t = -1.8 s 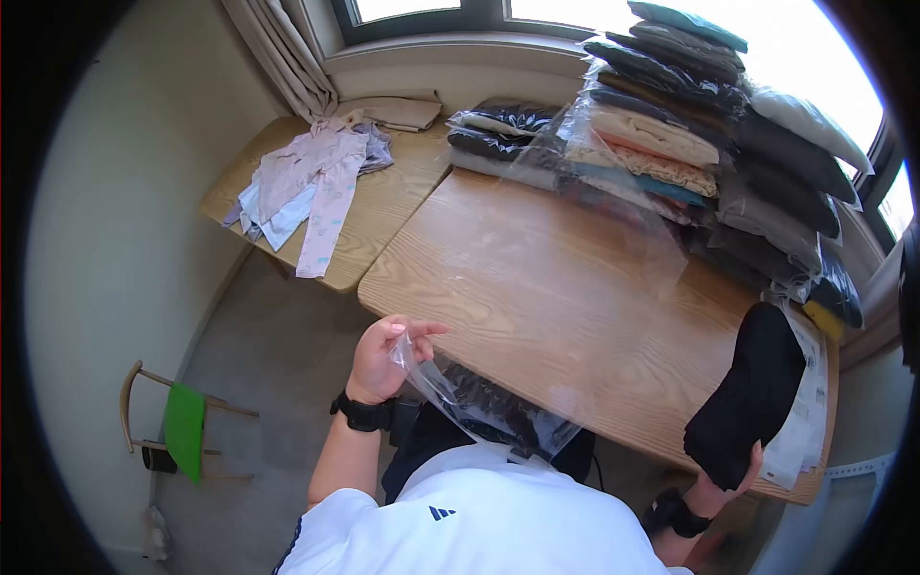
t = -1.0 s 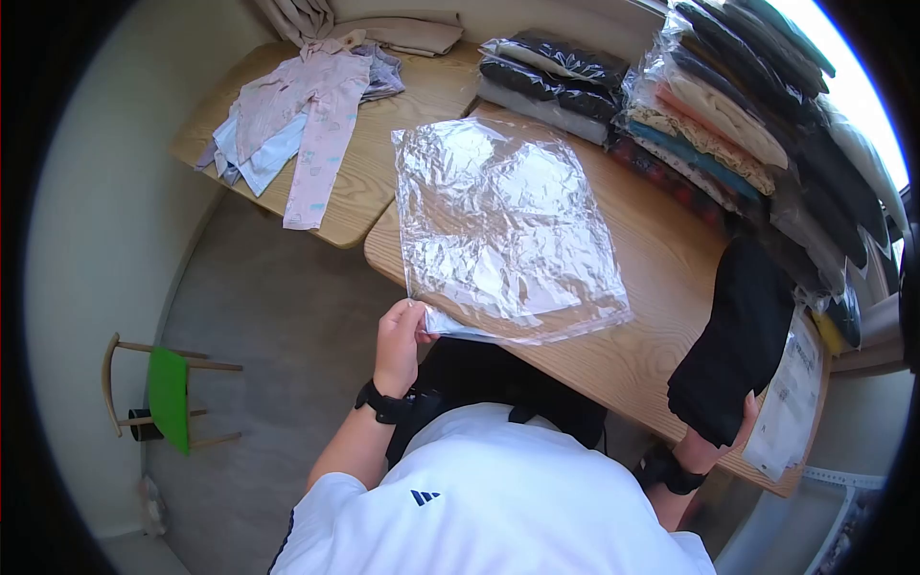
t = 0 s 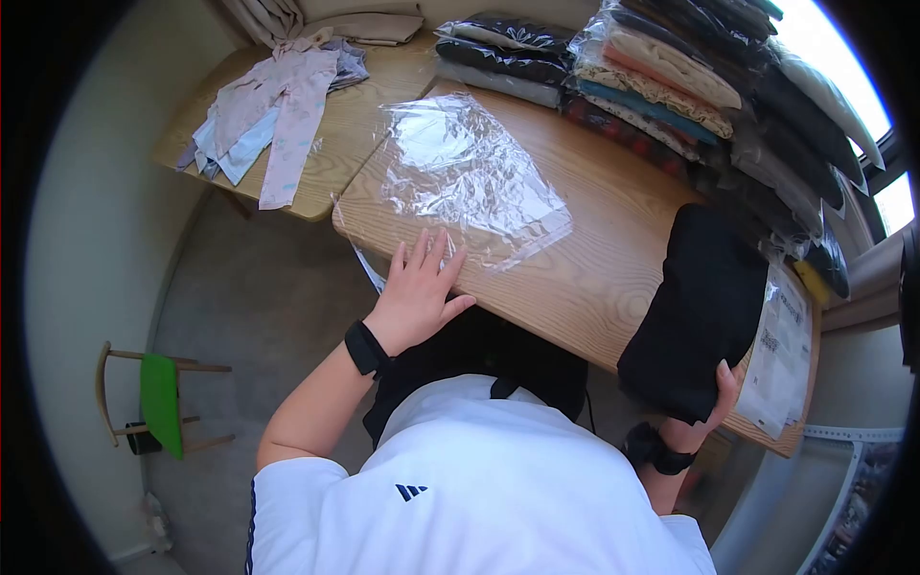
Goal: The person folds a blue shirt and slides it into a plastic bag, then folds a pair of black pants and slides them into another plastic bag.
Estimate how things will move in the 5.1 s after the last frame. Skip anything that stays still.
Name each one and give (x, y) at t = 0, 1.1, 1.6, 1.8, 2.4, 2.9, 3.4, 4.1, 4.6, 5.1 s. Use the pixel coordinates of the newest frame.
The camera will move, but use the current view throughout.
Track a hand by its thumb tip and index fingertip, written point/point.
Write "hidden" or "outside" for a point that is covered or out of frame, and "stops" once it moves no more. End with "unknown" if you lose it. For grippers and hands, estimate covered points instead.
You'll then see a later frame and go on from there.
folded black pants: (696, 312) (523, 244) (489, 233) (506, 225) (455, 155) (482, 142) (473, 159) (459, 191) (475, 199) (487, 199)
clear plastic bag: (453, 184) (401, 177) (394, 151) (396, 148) (405, 128) (430, 141) (441, 154) (446, 173) (457, 185) (460, 178)
left hand: (464, 300)/(459, 247) (386, 231)/(428, 172) (415, 226)/(452, 158) (456, 238)/(474, 171) (478, 268)/(532, 204) (484, 234)/(535, 155) (487, 270)/(545, 210) (485, 274)/(522, 225) (473, 289)/(518, 249) (470, 284)/(518, 242)
right hand: (708, 383)/(724, 348) (568, 291)/(558, 245) (524, 272)/(499, 242) (529, 249)/(509, 216) (470, 193)/(464, 144) (496, 197)/(501, 156) (493, 182)/(496, 138) (515, 183)/(513, 161) (544, 184)/(562, 161) (501, 195)/(533, 165)

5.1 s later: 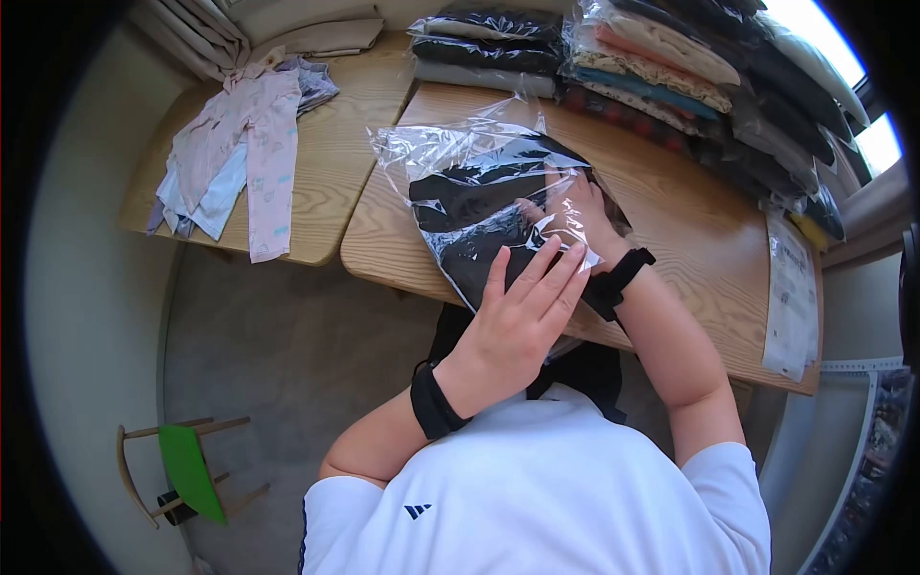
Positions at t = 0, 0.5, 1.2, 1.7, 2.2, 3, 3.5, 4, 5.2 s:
folded black pants: (506, 208) (504, 223) (513, 231) (514, 221) (495, 213) (485, 217) (483, 213) (488, 218) (461, 171)
clear plastic bag: (503, 204) (504, 228) (510, 248) (507, 226) (493, 220) (488, 223) (485, 222) (490, 227) (487, 217)
left hand: (533, 317)/(582, 268) (530, 349)/(544, 326) (500, 386)/(485, 391) (568, 366)/(573, 311) (572, 363)/(576, 319) (564, 369)/(569, 314) stops
right hand: (525, 205)/(550, 167) (559, 291)/(542, 245) (591, 284)/(611, 256) (576, 230)/(564, 227) (562, 206)/(540, 210) (509, 177)/(512, 158) (504, 166)/(523, 134) (527, 286)/(520, 224) (480, 208)/(464, 165)

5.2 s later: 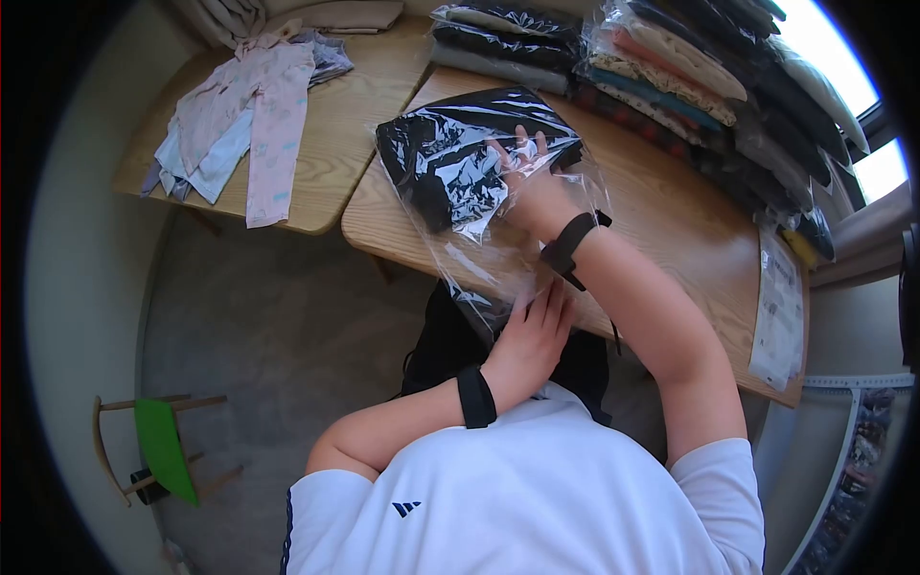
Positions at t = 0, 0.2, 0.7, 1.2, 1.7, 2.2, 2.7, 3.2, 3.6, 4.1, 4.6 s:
folded black pants: (474, 151) (479, 154) (479, 154) (494, 168) (497, 171) (501, 171) (523, 166) (554, 175) (571, 183) (563, 226) (562, 239)
clear plastic bag: (492, 201) (497, 204) (503, 226) (507, 244) (508, 248) (510, 246) (520, 188) (572, 98) (584, 154) (571, 215) (567, 224)
left hand: (554, 353)/(567, 300) (551, 358)/(561, 313) (394, 298)/(394, 301) (399, 251)/(400, 274) (389, 279)/(419, 247) (418, 282)/(436, 264) (382, 108)/(395, 125) (426, 7)/(441, 39) (450, 166)/(467, 194) (468, 265)/(469, 269) (464, 230)/(467, 254)
right hand: (485, 192)/(474, 148) (486, 258)/(468, 229) (626, 199)/(618, 205) (601, 225)/(602, 233) (617, 231)/(615, 246) (623, 255)/(595, 213) (685, 161)/(654, 145) (735, 104)/(705, 123) (694, 208)/(665, 224) (673, 278)/(650, 288) (672, 269)/(655, 288)

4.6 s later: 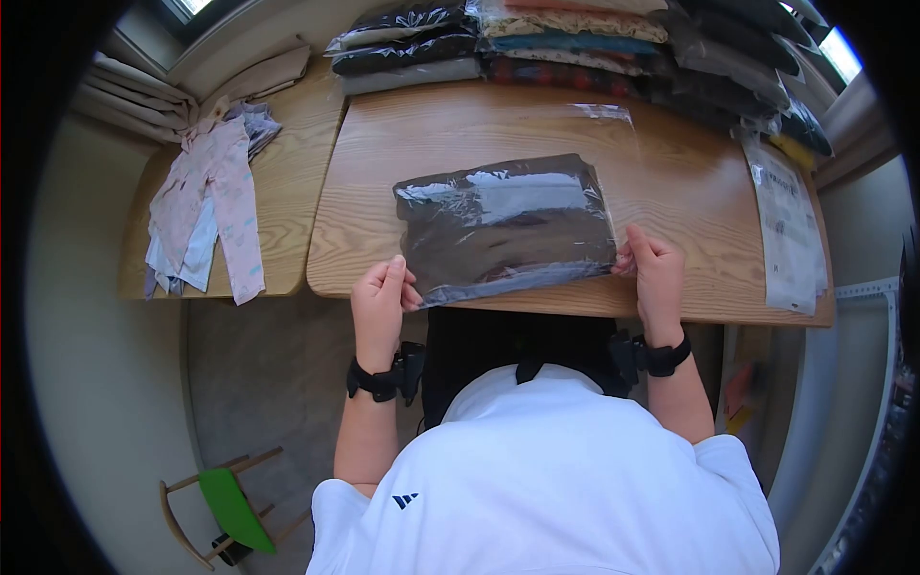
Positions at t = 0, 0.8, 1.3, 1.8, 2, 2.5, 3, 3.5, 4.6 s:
folded black pants: (506, 230) (495, 220) (496, 222) (496, 222) (496, 222) (496, 222) (496, 222) (498, 218) (490, 210)
left hand: (398, 258)/(410, 278) (461, 265)/(455, 209) (493, 294)/(499, 227) (493, 286)/(501, 224) (490, 277)/(501, 227) (499, 267)/(502, 202) (501, 266)/(501, 204) (479, 242)/(500, 198) (363, 212)/(373, 208)
right hand: (633, 226)/(621, 251) (518, 247)/(509, 212) (534, 253)/(513, 211) (533, 254)/(514, 211) (532, 256)/(514, 211) (538, 243)/(513, 210) (538, 243)/(514, 211) (576, 220)/(531, 184) (600, 231)/(593, 198)

